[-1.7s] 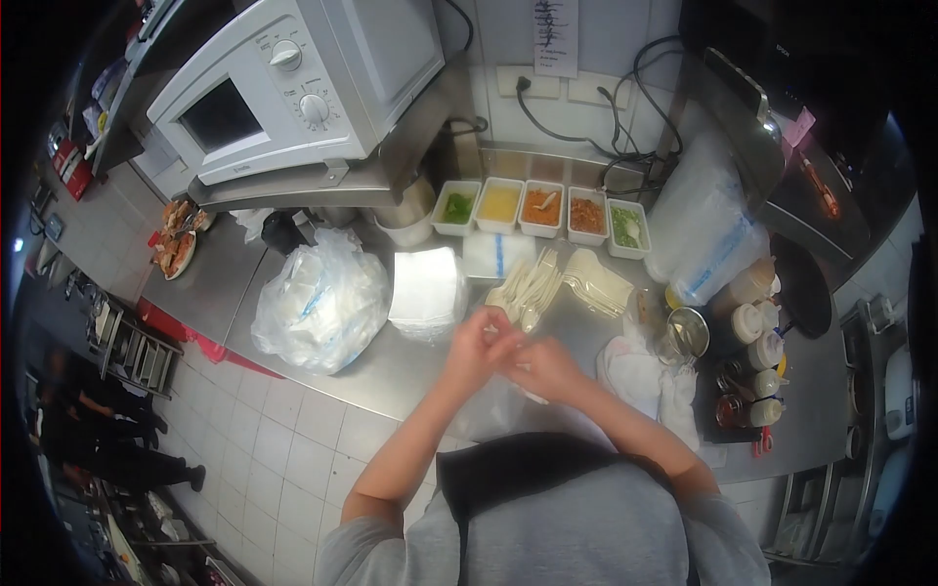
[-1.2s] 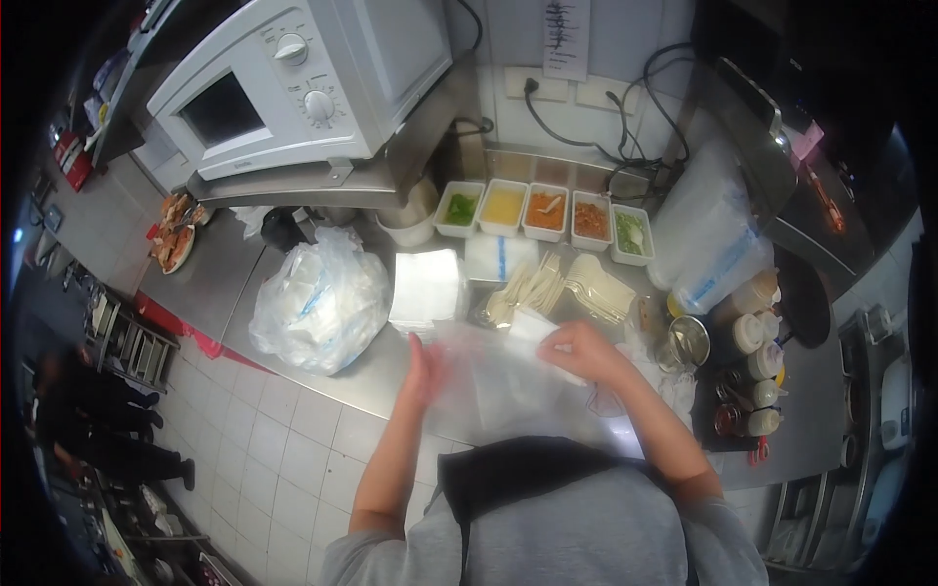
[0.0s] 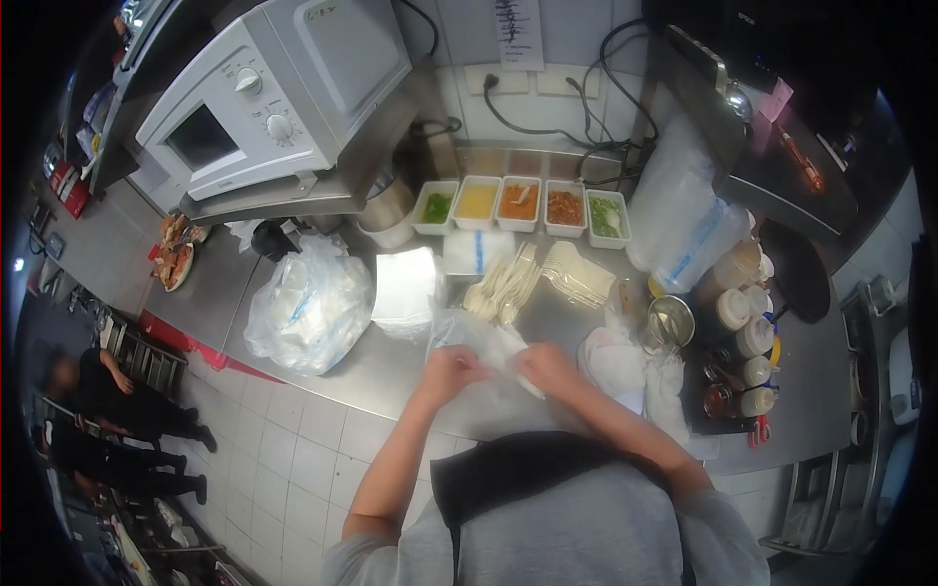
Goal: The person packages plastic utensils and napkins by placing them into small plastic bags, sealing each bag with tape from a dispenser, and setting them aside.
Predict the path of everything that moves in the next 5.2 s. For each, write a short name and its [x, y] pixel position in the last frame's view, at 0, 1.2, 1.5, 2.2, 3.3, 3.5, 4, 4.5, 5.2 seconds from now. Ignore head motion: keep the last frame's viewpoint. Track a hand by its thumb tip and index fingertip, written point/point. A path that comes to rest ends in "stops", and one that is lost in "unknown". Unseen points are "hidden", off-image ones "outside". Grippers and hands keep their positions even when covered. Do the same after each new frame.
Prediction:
small clear plastic bag: [476, 366] [470, 367] [477, 371] [474, 387] [479, 383] [477, 384] [470, 382] [493, 376] [495, 374]
folded white napkin with utensils: [513, 355] [489, 360] [472, 371] [468, 392] [472, 389] [469, 389] [460, 391] [488, 389] [444, 396]
left hand: [489, 374]/[476, 372] [527, 391]/[536, 362] [558, 406]/[578, 374] [432, 346]/[443, 350] [428, 347]/[441, 350] [428, 347]/[441, 350] [429, 346]/[441, 345] [486, 375]/[471, 341] [508, 374]/[489, 338]
right hand: [512, 367]/[520, 367] [514, 374]/[498, 354] [502, 375]/[477, 357] [488, 398]/[474, 389] [487, 383]/[487, 369] [493, 389]/[484, 384] [484, 391]/[472, 391] [506, 373]/[496, 356] [496, 390]/[511, 340]

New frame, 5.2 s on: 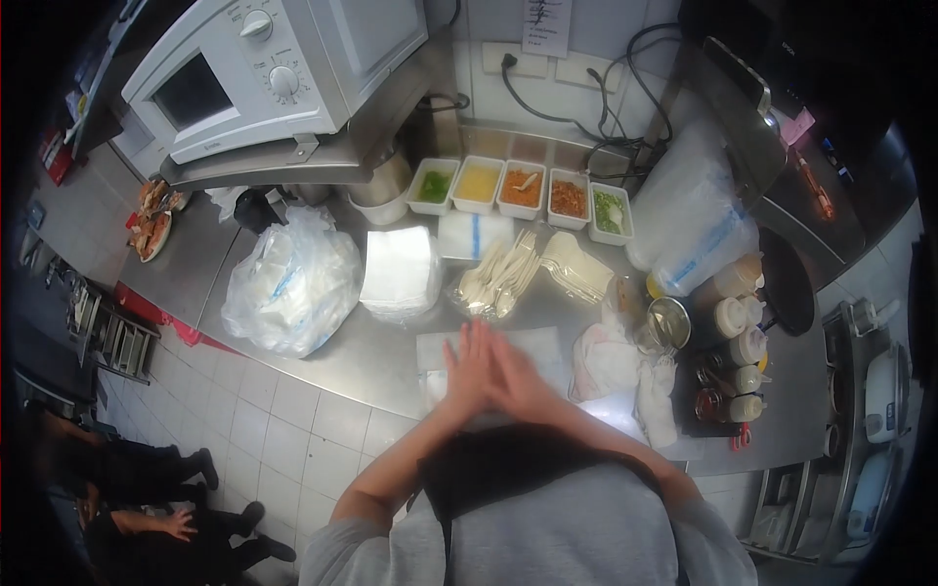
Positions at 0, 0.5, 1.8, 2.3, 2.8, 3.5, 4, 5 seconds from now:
small clear plastic bag: [491, 366] [495, 372] [475, 381] stops
folded white napkin with utensils: [437, 387] [477, 389] [443, 369] [433, 380] [450, 374] stops
left hand: [503, 366]/[486, 327] [454, 349]/[440, 318] [419, 405]/[417, 399] [491, 393]/[470, 353] [484, 393]/[449, 353] [501, 416]/[487, 379] [464, 412]/[446, 374] [417, 411]/[416, 407]
right hand: [494, 384]/[512, 332] [525, 347]/[537, 307] [539, 376]/[536, 370] [479, 416]/[479, 364] [490, 406]/[497, 359] [506, 409]/[508, 370] [480, 412]/[486, 367] [518, 412]/[512, 394]

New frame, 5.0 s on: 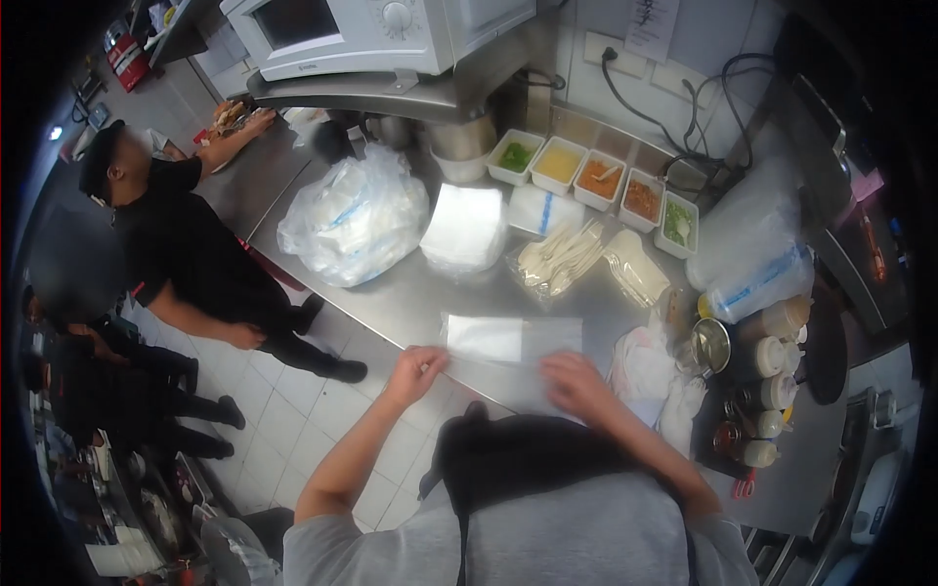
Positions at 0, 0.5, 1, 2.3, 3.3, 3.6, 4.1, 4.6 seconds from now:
small clear plastic bag: [510, 344] [509, 335] [524, 335] [562, 327] [544, 347] [541, 330] [555, 310] [553, 334]
folded white napkin with utensils: [484, 338] [487, 335] [458, 331] [540, 356] [562, 367] [577, 361] [555, 341] [552, 348]
left hand: [448, 364]/[449, 361] [448, 318]/[445, 327] [513, 342]/[520, 313] [527, 350]/[555, 344] [564, 298]/[555, 290] [534, 233]/[505, 239] [546, 296]/[553, 300] [542, 301]/[549, 299]
right hand: [547, 391]/[546, 371] [567, 327]/[575, 334] [565, 336]/[573, 331] [586, 283]/[586, 277] [531, 349]/[531, 318] [553, 361]/[551, 342] [546, 327]/[548, 317] [575, 300]/[573, 304]

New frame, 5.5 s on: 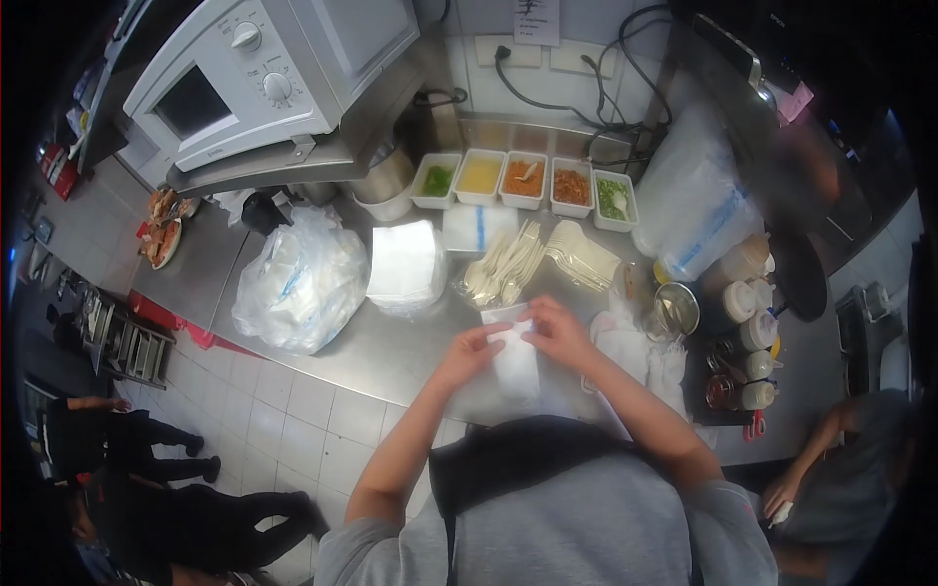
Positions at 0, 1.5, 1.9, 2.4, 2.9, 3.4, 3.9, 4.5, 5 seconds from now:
small clear plastic bag: [513, 352] [642, 351] [672, 356] [679, 358] [690, 354] [584, 300] [562, 225] [562, 228] [631, 236]
folded white napkin with utensils: [514, 359] [643, 358] [673, 362] [680, 364] [693, 359] [588, 305] [565, 230] [562, 234] [632, 241]
piece of clear tape: hidden hidden [769, 385] [788, 391] [738, 286] [647, 219] [611, 229] [597, 251] hidden
left hand: [501, 344]/[509, 328] [630, 345]/[626, 312] [662, 342]/[660, 313] [666, 348]/[663, 322] [663, 360]/[671, 335] [555, 324]/[572, 304] [536, 265]/[542, 235] [532, 268]/[540, 239] [597, 284]/[597, 252]
right hand: [525, 339]/[522, 320] [772, 374]/[763, 377] [770, 392]/[764, 391] [781, 396]/[783, 394] [719, 350]/[740, 289] [650, 269]/[660, 217] [563, 290]/[600, 236] [562, 257]/[591, 248] [628, 275]/[624, 263]

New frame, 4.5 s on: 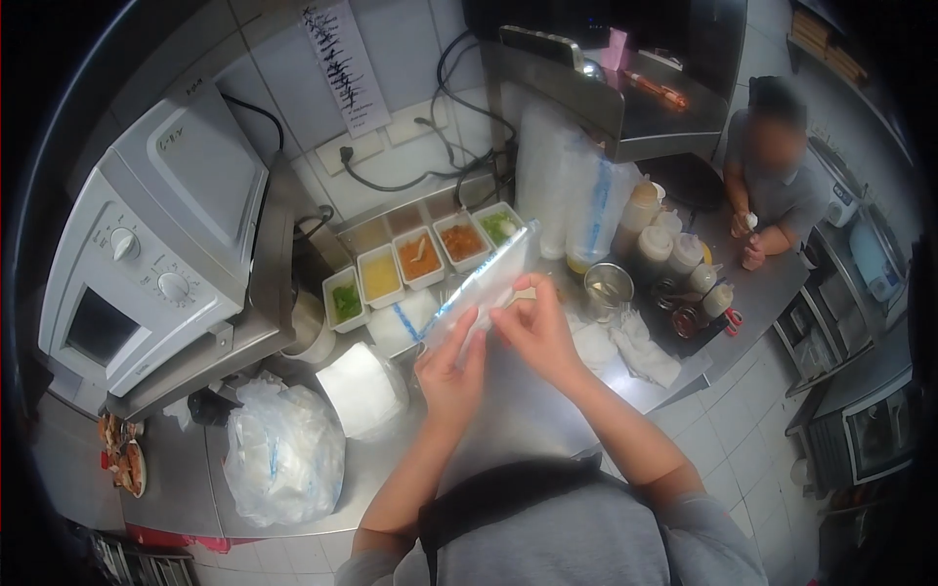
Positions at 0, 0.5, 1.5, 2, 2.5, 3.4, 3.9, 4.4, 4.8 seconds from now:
small clear plastic bag: [484, 290] [544, 261] [689, 324] [679, 319] [604, 364] [260, 456] [271, 434] hidden hidden
folded white napkin with utensils: [487, 294] [546, 265] [691, 331] [681, 330] [604, 375] [260, 456] [271, 434] hidden hidden
clear pack of plastic spoons: [445, 342] [445, 342] [445, 342] [445, 342] [445, 342] [445, 342] [445, 342] [443, 352] [455, 385]
left hand: [479, 338]/[472, 311] [539, 317]/[524, 292] [677, 321]/[676, 315] [663, 321]/[660, 318] [589, 362]/[584, 359] [248, 468]/[238, 460] [286, 449]/[282, 449] [253, 453]/[247, 443] [272, 446]/[270, 439]
right hand: [497, 314]/[516, 290] [560, 295]/[550, 286] [706, 309]/[707, 304] [703, 311]/[701, 310] [630, 347]/[622, 340] [497, 420]/[499, 415] [475, 377]/[467, 373] [457, 317]/[452, 320] [464, 368]/[447, 345]

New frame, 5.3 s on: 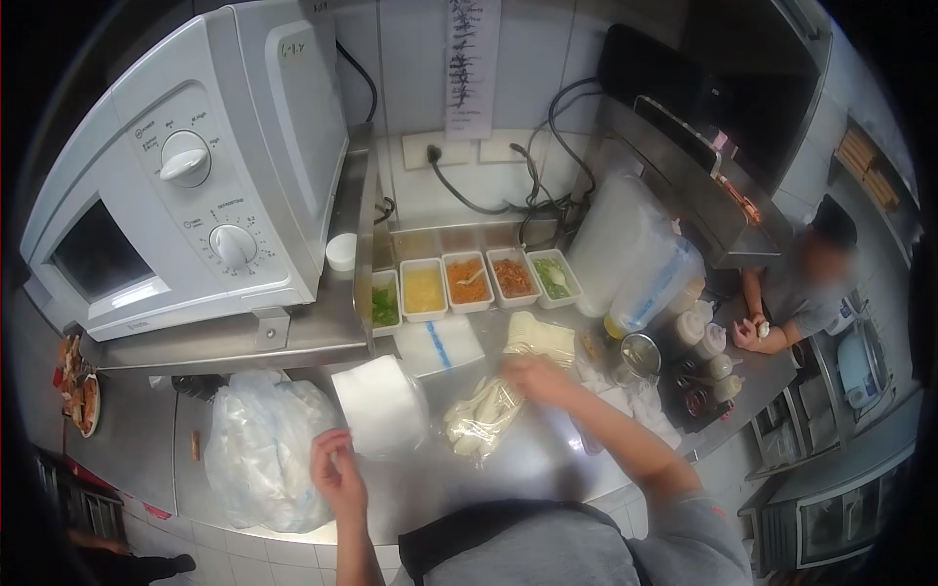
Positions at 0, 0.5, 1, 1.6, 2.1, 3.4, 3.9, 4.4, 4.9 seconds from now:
clear pack of plastic spoons: [484, 415] [471, 429] [452, 347] [451, 347] [451, 347] [454, 344] [494, 338] [522, 335] [510, 353]
cream plastic spoon: hidden hidden [537, 312] [451, 455] [445, 444] [500, 463] [512, 456] [513, 450] [518, 446]
cream plastic fork: hidden hidden hidden hidden [580, 345] [500, 463] [512, 456] [513, 450] [518, 446]
left hand: [340, 446]/[346, 444] [458, 446]/[449, 425] [429, 393]/[402, 363] [431, 417]/[450, 418] [438, 427]/[455, 429] [473, 391]/[459, 357] [458, 355]/[462, 344] [491, 344]/[488, 331] [441, 373]/[439, 359]
right hand: [514, 386]/[510, 382] [491, 411]/[493, 406] [572, 317]/[568, 316] [573, 364]/[573, 361] [608, 348]/[609, 346] [514, 476]/[515, 471] [520, 471]/[520, 469] stops

